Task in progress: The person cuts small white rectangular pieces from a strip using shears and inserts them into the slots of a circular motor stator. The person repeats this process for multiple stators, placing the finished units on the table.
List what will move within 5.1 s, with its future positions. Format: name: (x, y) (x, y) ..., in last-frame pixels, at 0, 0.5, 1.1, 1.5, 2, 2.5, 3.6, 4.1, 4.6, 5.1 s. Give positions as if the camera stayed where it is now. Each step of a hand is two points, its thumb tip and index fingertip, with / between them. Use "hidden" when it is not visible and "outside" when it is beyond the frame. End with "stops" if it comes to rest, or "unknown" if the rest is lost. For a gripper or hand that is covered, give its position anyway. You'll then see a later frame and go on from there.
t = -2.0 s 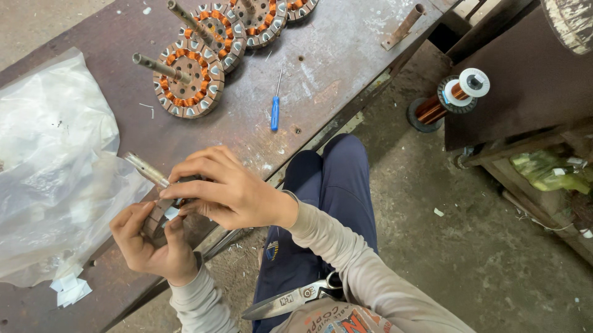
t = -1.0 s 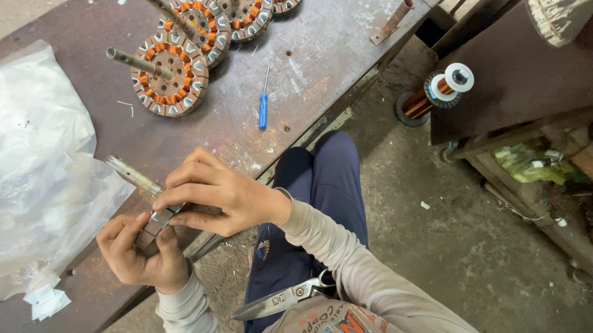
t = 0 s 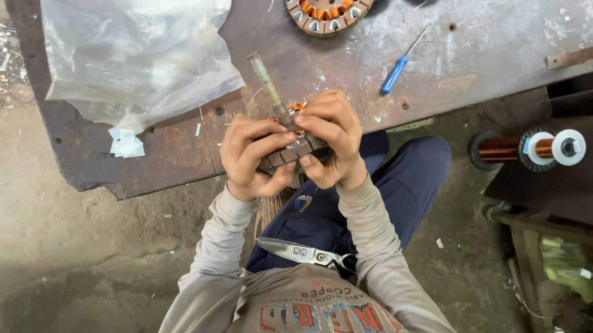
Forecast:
copper-wound motor stator with shaft: (295, 143) (271, 113) (209, 99) (231, 115) stops
large metal shears: (315, 255) (315, 255) (315, 255) (319, 249) (328, 251) (249, 207) (255, 209) (257, 204) (256, 200) (247, 215)
small white insulation piece: hidden hidden hidden hidden (133, 158) (199, 198) (228, 190) (227, 196) (221, 194) (176, 189)
left hand: (294, 158)/(287, 136) (267, 120)/(252, 100) (192, 131)/(155, 108) (114, 148)/(96, 145) (122, 149)/(111, 143) (199, 204)/(191, 190) (223, 199)/(220, 188) (231, 201)/(221, 189) (228, 196)/(220, 184) (176, 193)/(168, 180)
right hand: (299, 156)/(301, 120) (278, 124)/(301, 70) (314, 205)/(309, 192) (352, 282)/(345, 263) (348, 277)/(363, 261) (248, 241)/(256, 219) (246, 235)/(259, 210) (251, 221)/(273, 219) (254, 229)/(266, 222) (261, 254)/(263, 237)

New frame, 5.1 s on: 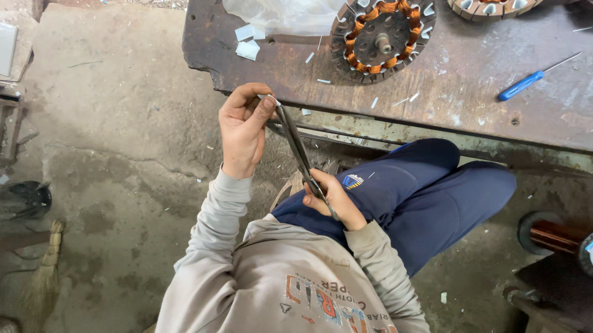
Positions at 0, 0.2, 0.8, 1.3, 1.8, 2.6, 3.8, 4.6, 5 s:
large metal shears: (303, 162) (303, 166) (311, 168) (310, 162) (303, 164) (301, 167) (339, 232) (334, 236) (334, 236)
small white insulation piece: (269, 99) (274, 100) (297, 117) (277, 111) (272, 101) (280, 109) (258, 114) (362, 165) (364, 174)
left hand: (268, 101)/(266, 87) (275, 108)/(270, 91) (293, 125)/(290, 110) (287, 117)/(279, 90) (280, 107)/(272, 92) (278, 112)/(277, 96) (255, 115)/(247, 97) (351, 169)/(357, 159) (356, 174)/(361, 166)
right hand: (299, 201)/(305, 189) (295, 201)/(311, 196) (299, 189)/(311, 193) (295, 191)/(306, 187) (292, 195)/(304, 190) (294, 201)/(306, 194) (351, 263)/(375, 251) (367, 177)/(371, 167) (372, 175)/(376, 170)

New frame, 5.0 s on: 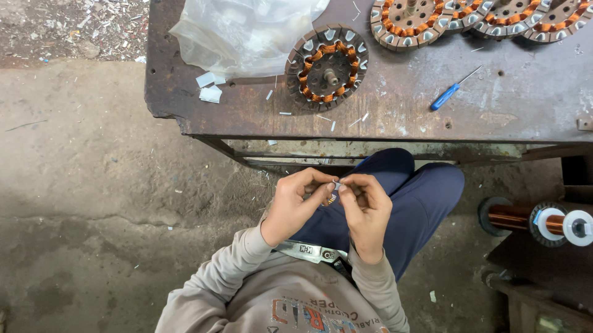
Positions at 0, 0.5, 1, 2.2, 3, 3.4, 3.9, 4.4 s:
small white insulation piece: (335, 186) (329, 189) (327, 191) (309, 55) (310, 87) (299, 96) (287, 106) (297, 58)
left hand: (328, 187)/(332, 180) (326, 189)/(320, 189) (325, 193)/(316, 191) (304, 81)/(297, 56) (304, 97)/(297, 82) (296, 102)/(290, 96) (283, 106)/(274, 105) (292, 76)/(293, 60)
right hand: (343, 186)/(345, 181) (334, 188)/(338, 182) (330, 193)/(330, 187) (310, 63)/(312, 48) (313, 95)/(323, 73) (308, 97)/(307, 90) (295, 115)/(293, 96) (303, 67)/(304, 57)

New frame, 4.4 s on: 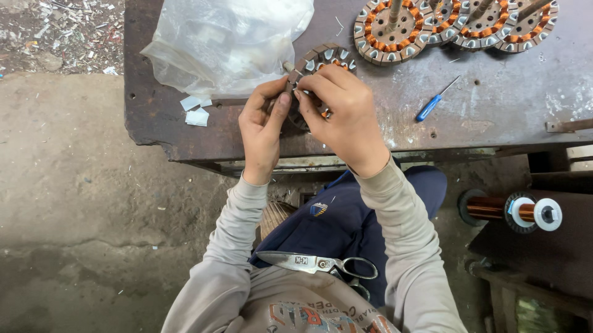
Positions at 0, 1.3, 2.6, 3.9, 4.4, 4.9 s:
copper-wound motor stator with shaft: (317, 81) (318, 84) (342, 115) (351, 135) (353, 133) (356, 130)
left hand: (285, 98)/(284, 80) (287, 98)/(287, 79) (341, 124)/(331, 103) (337, 159)/(353, 142) (342, 158)/(357, 142) (345, 145)/(361, 134)
right hand: (301, 95)/(303, 86) (307, 107)/(299, 92) (346, 117)/(353, 98) (359, 146)/(367, 139) (362, 151)/(368, 139) (362, 151)/(371, 134)

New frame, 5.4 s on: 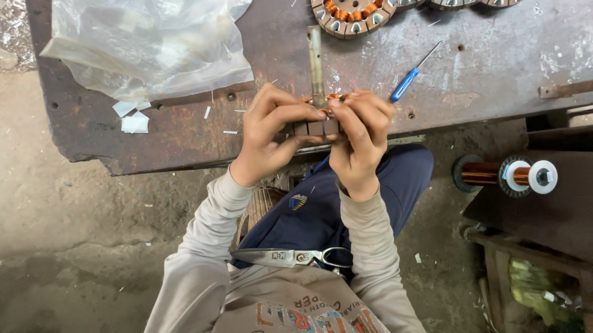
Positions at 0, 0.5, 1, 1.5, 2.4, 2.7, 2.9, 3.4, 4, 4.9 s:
copper-wound motor stator with shaft: (319, 117) (273, 63) (289, 60) stops
large metal shears: (296, 257) (296, 257) (296, 257) (309, 246) (256, 182) (258, 178) (255, 176) (249, 177) stops
small white insulation piece: hidden hidden hidden hidden hidden (153, 117) (154, 114) (155, 106) (169, 138) (214, 153)
left hand: (321, 136)/(314, 112) (270, 70)/(252, 47) (253, 89)/(228, 54) (234, 116)/(211, 92) (142, 109)/(136, 101) (163, 114)/(145, 106) (163, 108)/(157, 106) (163, 106)/(157, 100) (171, 156)/(172, 141) (216, 164)/(210, 150)
right hand: (328, 120)/(333, 102) (276, 39)/(256, 8) (331, 207)/(330, 195) (344, 270)/(337, 249) (254, 210)/(258, 203) (255, 204)/(255, 193) (254, 204)/(255, 193) (251, 207)/(252, 194) (249, 207)/(249, 192) (241, 212)/(257, 194)

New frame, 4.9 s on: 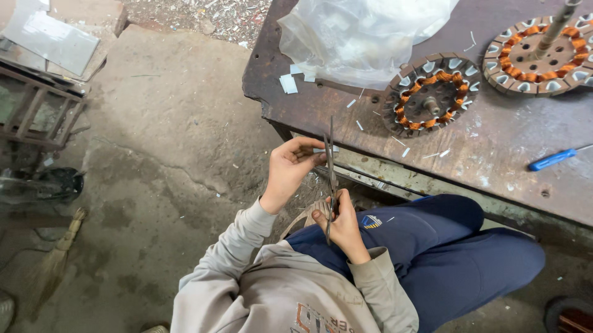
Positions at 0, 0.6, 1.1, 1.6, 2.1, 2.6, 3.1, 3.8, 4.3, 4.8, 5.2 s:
large metal shears: (331, 185) (338, 188) (337, 187) (339, 190) (338, 185) (341, 184) (338, 189) (329, 189) (333, 190) (341, 186) (339, 197)
small white insulation piece: (324, 150) (329, 157) (331, 158) (332, 158) (326, 163) (332, 165) (323, 145) (287, 120) (311, 133) (345, 139) (345, 142)
left hand: (321, 159)/(322, 146) (326, 161)/(329, 149) (329, 160)/(327, 151) (328, 162)/(327, 153) (326, 169)/(325, 160) (334, 169)/(333, 158) (325, 147)/(321, 143) (284, 118)/(283, 116) (309, 130)/(304, 127) (340, 141)/(338, 129) (344, 145)/(343, 127)
right hand: (311, 212)/(331, 205) (316, 204)/(336, 203) (319, 204)/(337, 203) (328, 207)/(340, 209) (332, 200)/(344, 205) (331, 205)/(349, 215) (322, 213)/(344, 220) (322, 222)/(343, 224) (321, 222)/(339, 226) (329, 212)/(337, 214) (318, 213)/(330, 221)

